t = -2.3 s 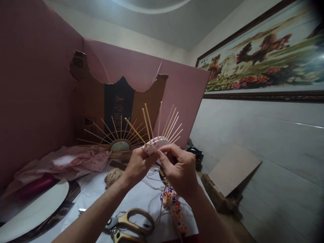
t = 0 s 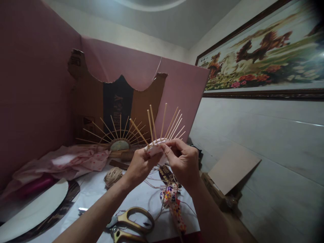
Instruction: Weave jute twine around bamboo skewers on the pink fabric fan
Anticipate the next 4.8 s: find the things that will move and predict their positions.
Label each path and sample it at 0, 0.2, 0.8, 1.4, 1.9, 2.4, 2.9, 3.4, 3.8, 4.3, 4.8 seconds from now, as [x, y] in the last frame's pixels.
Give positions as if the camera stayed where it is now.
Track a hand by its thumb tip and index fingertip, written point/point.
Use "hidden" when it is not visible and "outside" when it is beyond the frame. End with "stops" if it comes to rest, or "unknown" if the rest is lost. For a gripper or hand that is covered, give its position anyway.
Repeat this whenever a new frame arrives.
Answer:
pink fabric fan with bamboo skewers: [157, 145] [158, 145] [160, 156] [158, 163] [154, 150] [154, 150] [154, 150] [150, 143] [130, 132] [126, 129] [126, 132]
jute twine strand: [153, 180] [153, 180] [155, 186] [157, 191] [151, 195] [152, 201] [154, 198] [151, 189] [144, 158] [150, 147] [145, 154]
left hand: [163, 153]/[164, 154] [163, 153]/[163, 156] [164, 158]/[161, 166] [159, 160]/[157, 166] [154, 160]/[156, 165] [154, 157]/[157, 160] [156, 157]/[157, 159] [152, 147]/[152, 150] [132, 132]/[130, 135] [125, 132]/[122, 132] [126, 134]/[122, 133]
right hand: [163, 145]/[163, 148] [163, 145]/[163, 148] [163, 144]/[163, 148] [160, 146]/[158, 141] [153, 149]/[150, 145] [153, 151]/[151, 146] [154, 154]/[149, 145] [158, 149]/[156, 140] [148, 151]/[145, 153] [152, 149]/[150, 153] [144, 156]/[145, 163]

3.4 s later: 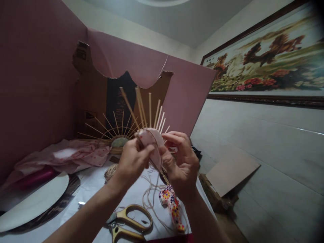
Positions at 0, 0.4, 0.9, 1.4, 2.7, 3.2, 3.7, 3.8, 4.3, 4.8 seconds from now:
pink fabric fan with bamboo skewers: [153, 142] [134, 130] [130, 126] [129, 130] [139, 136] [138, 133] [141, 135] [142, 135] [137, 132] [133, 128]
jute twine strand: [153, 189] [147, 157] [153, 146] [148, 152] [185, 127] [187, 136] [183, 134] [182, 135] [152, 159] [139, 156]
left hand: [156, 146]/[155, 150] [136, 130]/[133, 132] [129, 129]/[126, 129] [129, 131]/[126, 130] [140, 137]/[137, 138] [137, 135]/[133, 133] [141, 134]/[137, 133] [141, 134]/[137, 133] [137, 133]/[134, 133] [135, 131]/[133, 131]
right hand: [162, 149]/[161, 140] [151, 150]/[148, 152] [155, 148]/[153, 152] [146, 154]/[147, 161] [187, 127]/[188, 130] [194, 128]/[187, 129] [186, 130]/[184, 138] [185, 132]/[183, 140] [158, 165]/[152, 167] [135, 155]/[135, 163]

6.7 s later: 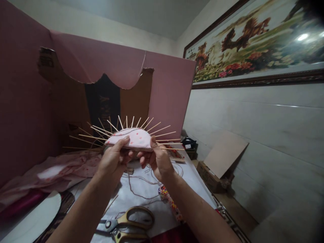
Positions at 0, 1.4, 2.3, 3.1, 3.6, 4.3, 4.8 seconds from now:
pink fabric fan with bamboo skewers: [132, 139] [132, 139] [136, 141] [139, 143] [145, 140] [150, 137] [151, 136]
jute twine strand: [133, 181] [135, 178] [136, 180] [137, 182] [137, 177] [143, 177] [144, 176]
left hand: [131, 139]/[128, 138] [127, 142]/[125, 139] [130, 144]/[127, 142] [135, 146]/[133, 144] [143, 146]/[145, 145] [131, 141]/[131, 142] [128, 142]/[130, 142]
right hand: [153, 135]/[142, 145] [148, 141]/[141, 147] [138, 146]/[138, 146] [144, 144]/[141, 147] [150, 141]/[150, 144] [156, 138]/[156, 139] [158, 138]/[159, 138]

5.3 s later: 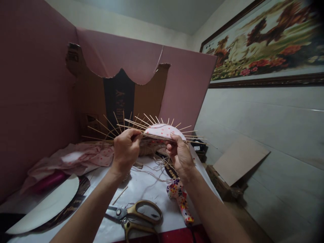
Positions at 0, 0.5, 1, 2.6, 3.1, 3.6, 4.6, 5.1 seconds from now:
pink fabric fan with bamboo skewers: [164, 132] [165, 132] [163, 133] [159, 137] [159, 137] [157, 140] stops
jute twine strand: [154, 171] [156, 173] [152, 174] [148, 166] [152, 166] [156, 169] stops
left hand: [141, 135]/[143, 135] [147, 133]/[145, 136] [147, 135]/[141, 136] [146, 140]/[143, 140] [146, 136]/[146, 135] [149, 138]/[142, 142] [142, 141]/[136, 140] [143, 141]/[134, 142]
right hand: [171, 135]/[172, 135] [172, 135]/[173, 136] [170, 135]/[172, 137] [169, 138]/[170, 139] [169, 139]/[170, 140] [167, 139]/[167, 141] [161, 138]/[158, 144] [161, 137]/[158, 143]

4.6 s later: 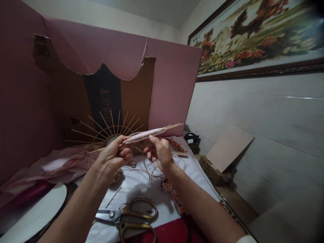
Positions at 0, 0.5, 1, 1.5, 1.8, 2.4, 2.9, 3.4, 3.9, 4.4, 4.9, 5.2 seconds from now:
pink fabric fan with bamboo skewers: [144, 136] [144, 136] [143, 136] [142, 135] [142, 135] [141, 135] [145, 136] [145, 137] [145, 137] [134, 128] [142, 145] [143, 155]
jute twine strand: [148, 167] [149, 168] [148, 165] [148, 164] [148, 165] [148, 165] [148, 166] [147, 167] [147, 168] [145, 150] [144, 169] [142, 177]
left hand: [131, 140]/[124, 140] [132, 140]/[123, 142] [130, 139]/[123, 140] [129, 140]/[121, 141] [129, 139]/[120, 140] [128, 138]/[118, 140] [131, 138]/[122, 141] [132, 140]/[123, 143] [131, 139]/[122, 142] [119, 133]/[108, 137] [129, 148]/[118, 155] [130, 158]/[120, 165]
right hand: [150, 135]/[148, 142] [150, 134]/[148, 141] [156, 129]/[154, 138] [164, 127]/[163, 129] [165, 127]/[163, 130] [160, 132]/[158, 132] [155, 139]/[150, 138] [151, 142]/[145, 137] [150, 145]/[143, 136] [150, 141]/[150, 137] [148, 156]/[146, 149] [149, 170]/[145, 162]

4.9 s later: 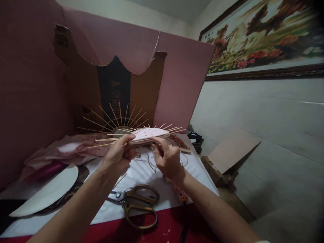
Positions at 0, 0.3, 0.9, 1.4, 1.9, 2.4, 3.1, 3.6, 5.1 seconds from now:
pink fabric fan with bamboo skewers: [148, 135] [149, 145] [149, 153] [149, 152] [146, 149] [142, 147] [140, 145] [142, 150] [150, 157]
jute twine strand: [149, 157] [147, 164] [145, 169] [146, 170] [151, 165] [151, 164] [150, 163] [144, 169] hidden
floral patterned glue gun: [178, 190] [178, 190] [178, 190] [178, 190] [178, 190] [177, 181] [196, 166] [166, 159] [156, 169]
left hand: [136, 136]/[126, 142] [137, 147]/[128, 151] [137, 155]/[129, 161] [136, 153]/[130, 159] [134, 152]/[124, 158] [131, 150]/[120, 156] [129, 149]/[119, 156] [134, 151]/[122, 159] [139, 158]/[139, 157]
right hand: [154, 146]/[152, 139] [153, 159]/[150, 152] [153, 164]/[150, 160] [152, 163]/[149, 158] [178, 155]/[179, 160] [181, 186]/[178, 184] [196, 174]/[188, 169] [160, 172]/[157, 169] [156, 170]/[154, 163]

